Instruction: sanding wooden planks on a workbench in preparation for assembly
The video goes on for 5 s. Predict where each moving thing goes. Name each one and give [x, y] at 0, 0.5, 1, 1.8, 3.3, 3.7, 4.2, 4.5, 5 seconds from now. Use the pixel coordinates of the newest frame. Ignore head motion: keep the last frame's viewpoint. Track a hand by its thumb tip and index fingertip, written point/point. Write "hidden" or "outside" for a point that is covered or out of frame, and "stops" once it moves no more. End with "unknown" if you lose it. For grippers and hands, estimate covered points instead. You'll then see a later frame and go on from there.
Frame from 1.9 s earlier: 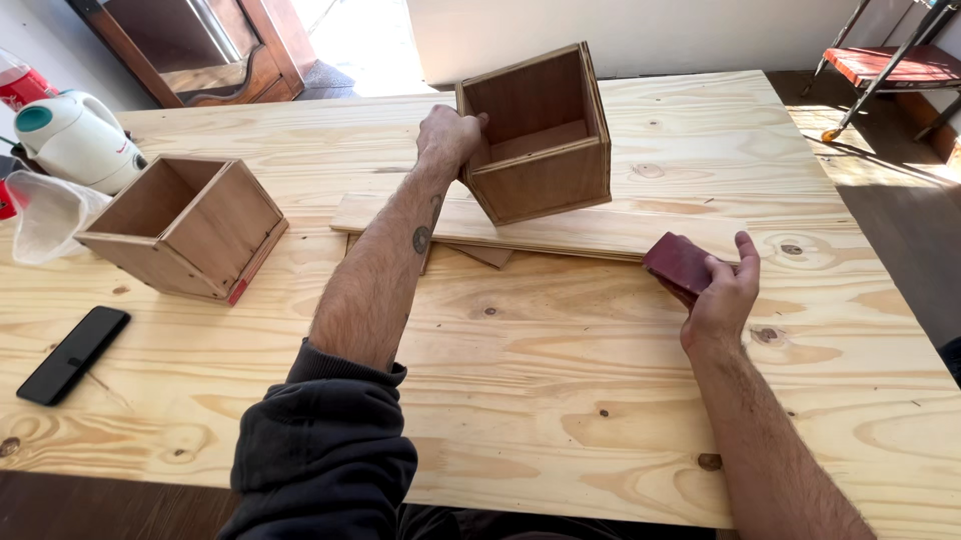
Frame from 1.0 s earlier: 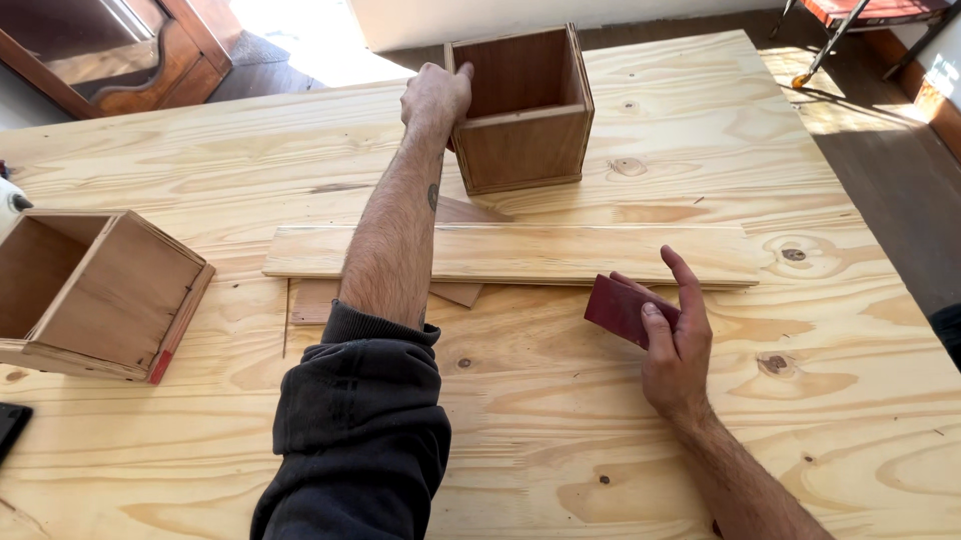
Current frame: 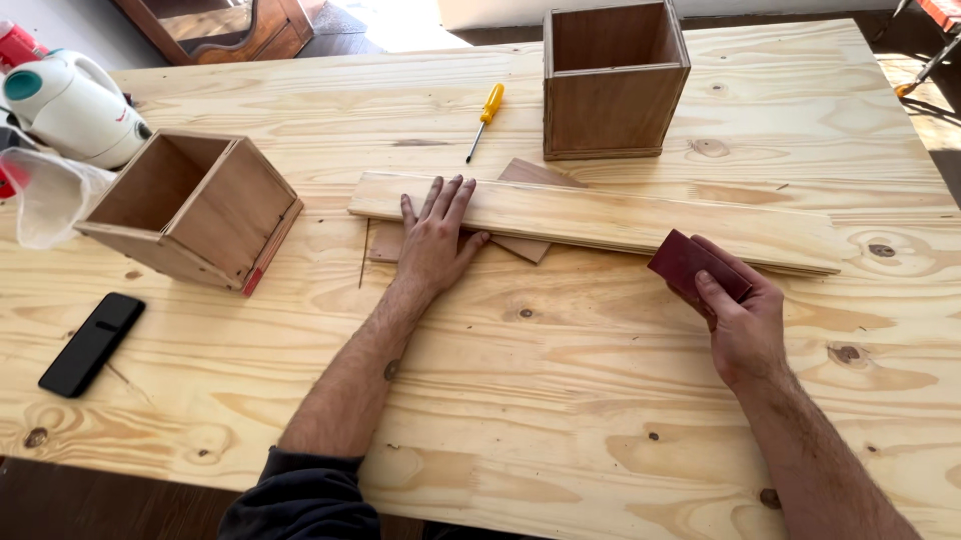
dark red folded sandpaper: [697, 272] [710, 269] [732, 262] [710, 290] [740, 284] [737, 283] [566, 330] [566, 315] [576, 310]
long pine plank: [589, 219] [585, 225] [578, 214] [557, 221] [597, 335] [596, 332] [586, 345] stops
left hand: [487, 236]/[474, 182] [483, 242]/[465, 192] [484, 239]/[475, 195] [484, 270]/[464, 210] [495, 347]/[470, 311] [525, 338]/[488, 307] [519, 346]/[471, 340] stops
right hand: [696, 275]/[702, 241] [712, 269]/[714, 237] [736, 279]/[745, 240] [731, 296]/[760, 300] [748, 302]/[784, 331] [740, 310]/[777, 346] [579, 357]/[576, 367] [553, 370]/[542, 315] [562, 368]/[548, 310]

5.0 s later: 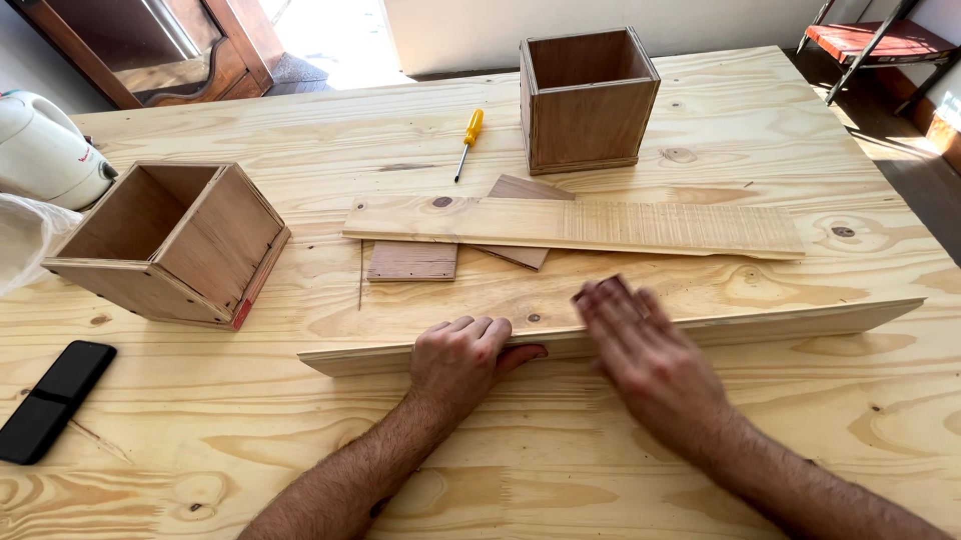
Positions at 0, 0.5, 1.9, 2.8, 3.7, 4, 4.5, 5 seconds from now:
dark red folded sandpaper: [604, 303] [618, 314] [694, 308] [731, 299] [747, 288] [743, 308] [722, 338] [704, 319]
right hand: [593, 363]/[578, 304] [610, 382]/[598, 322] [738, 376]/[683, 315] [776, 358]/[732, 298] [780, 340]/[749, 285] [757, 369]/[745, 304] [720, 353]/[708, 308] [677, 375]/[678, 301]

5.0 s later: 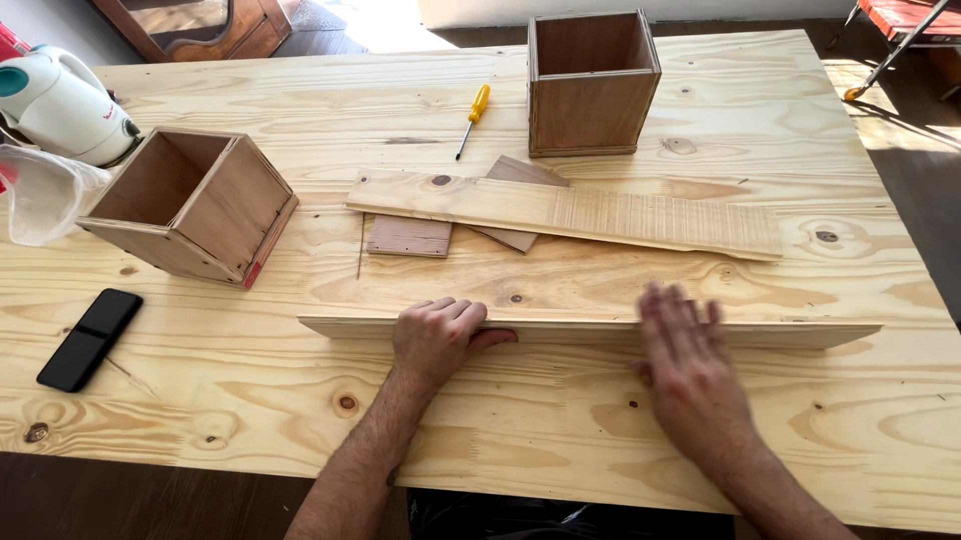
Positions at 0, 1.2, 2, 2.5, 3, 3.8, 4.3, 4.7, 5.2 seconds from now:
dark red folded sandpaper: [667, 315] [727, 331] [818, 327] [817, 327] hidden hidden hidden hidden hidden
right hand: [638, 363]/[644, 297] [659, 377]/[699, 301] [764, 332]/[808, 279] [771, 357]/[798, 297] [767, 376]/[793, 308] [711, 384]/[740, 307] [647, 370]/[683, 289] [620, 358]/[653, 285] [575, 363]/[595, 294]

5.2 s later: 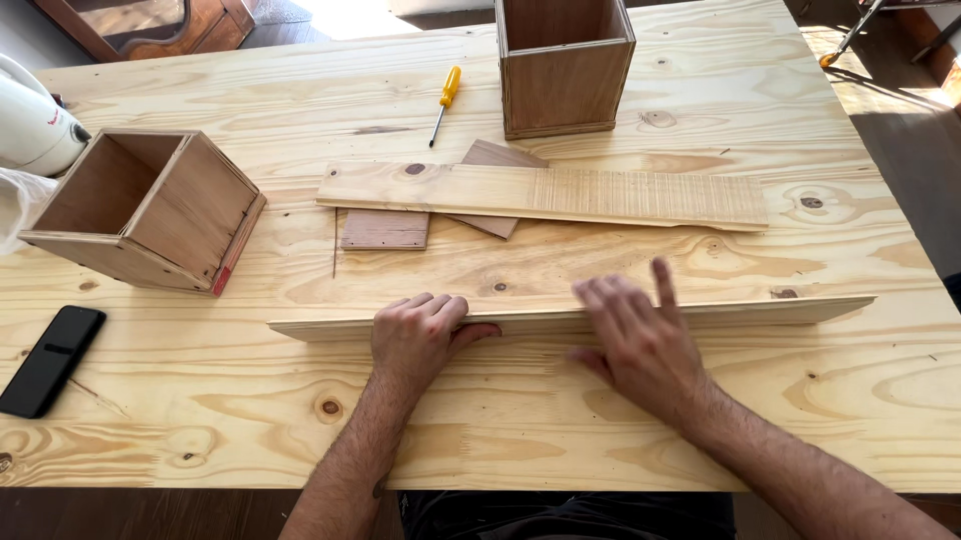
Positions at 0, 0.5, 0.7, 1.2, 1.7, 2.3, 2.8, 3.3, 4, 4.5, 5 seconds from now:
dark red folded sandpaper: hidden hidden hidden hidden hidden [671, 321] [690, 321] [627, 333] [633, 296] [570, 313] [535, 317]
long pine plank: [572, 320] [574, 319] [575, 320] [677, 324] [685, 330] [675, 330] [678, 329] [676, 327] [671, 325] [667, 323] [650, 322]
left hand: [494, 330]/[455, 323] [495, 330]/[457, 323] [497, 328]/[458, 322] [598, 331]/[554, 321] [426, 364]/[428, 283] [439, 343]/[451, 322] [441, 346]/[453, 326] [448, 351]/[457, 327] [443, 352]/[452, 325] stops
right hand: [561, 356]/[577, 283] [536, 352]/[557, 280] [540, 355]/[556, 285] [605, 343]/[622, 294] [625, 336]/[647, 294] [678, 346]/[665, 303] [675, 350]/[689, 351] [594, 372]/[622, 364] [577, 329]/[630, 332] [525, 351]/[573, 355] [538, 356]/[546, 362]

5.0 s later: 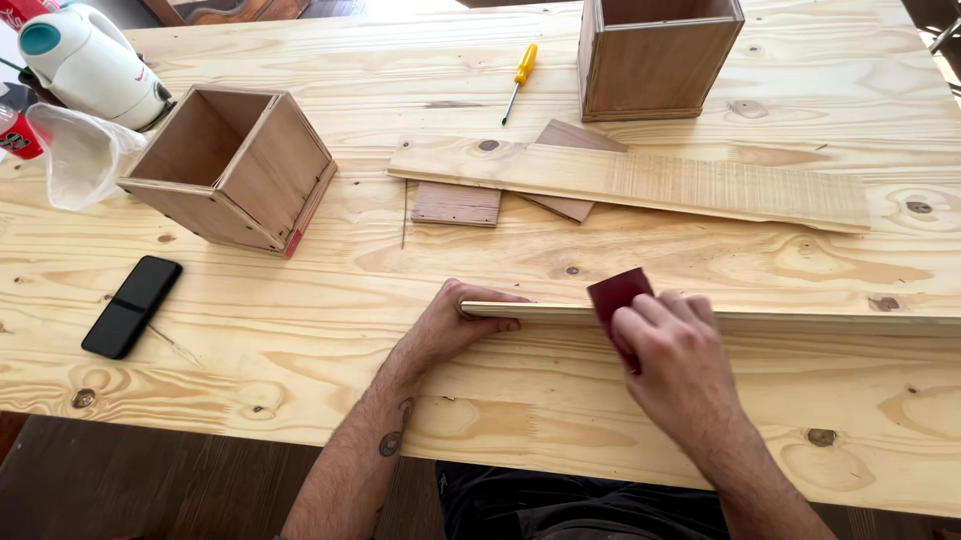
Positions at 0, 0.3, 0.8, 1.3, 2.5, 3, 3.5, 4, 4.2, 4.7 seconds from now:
dark red folded sandpaper: [622, 306] [613, 302] [578, 298] [535, 295] [514, 293] [812, 288] [593, 290] [868, 294] [670, 300] [505, 324]
long pine plank: [755, 321] [753, 320] [751, 318] [750, 318] [755, 315] [755, 315] [766, 317] [769, 317] [766, 306] [735, 290]
left hand: [520, 329]/[528, 301] [518, 330]/[526, 303] [518, 328]/[528, 303] [520, 326]/[529, 307] [511, 326]/[513, 315] [519, 324]/[530, 300] [521, 324]/[533, 303] [519, 324]/[531, 301] [521, 322]/[529, 281] [468, 240]/[491, 254]
right hand: [621, 346]/[633, 353] [617, 341]/[622, 347] [584, 331]/[588, 341] [538, 326]/[540, 331] [530, 338]/[520, 333] [806, 332]/[805, 328] [605, 343]/[585, 327] [849, 320]/[852, 326] [664, 343]/[672, 348] [508, 348]/[486, 323]

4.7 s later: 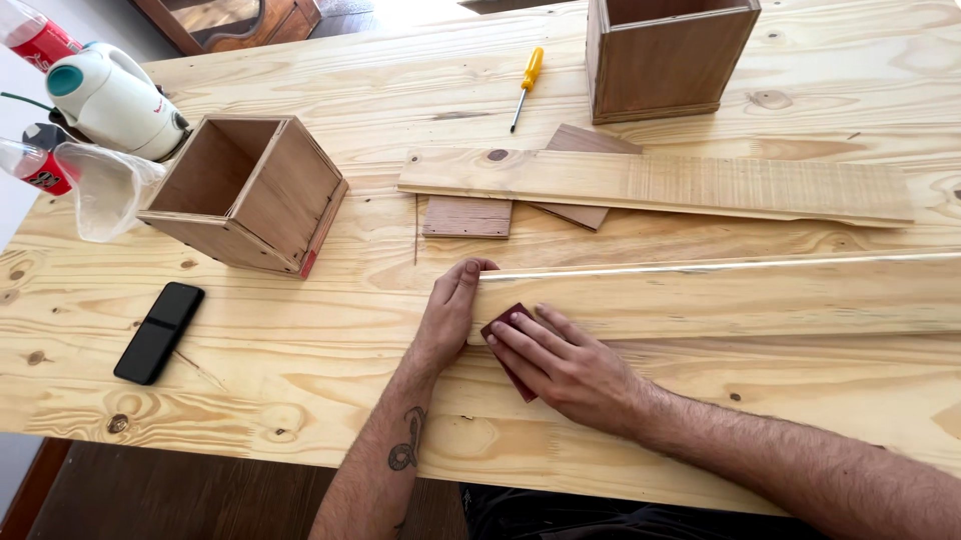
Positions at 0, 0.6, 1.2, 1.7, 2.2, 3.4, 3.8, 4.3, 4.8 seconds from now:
dark red folded sandpaper: [515, 345] [528, 313] [513, 284] [514, 314] [523, 308] [566, 267] [567, 265] [575, 336] [609, 300]
long pine plank: [758, 299] [755, 301] [754, 302] [747, 308] [745, 314] [742, 314] [746, 313] [750, 309] [752, 307]
left hand: [475, 258]/[500, 270] [474, 260]/[495, 270] [471, 258]/[491, 276] [472, 260]/[485, 275] [502, 348]/[497, 286] [497, 357]/[497, 285] [499, 357]/[497, 284] [521, 311]/[518, 282] [543, 277]/[535, 278]
right hand: [519, 370]/[495, 345] [539, 336]/[515, 300] [499, 332]/[507, 306] [518, 361]/[522, 338] [514, 357]/[523, 335] [539, 291]/[561, 288] [539, 297]/[560, 290] [571, 387]/[571, 368] [591, 336]/[611, 334]

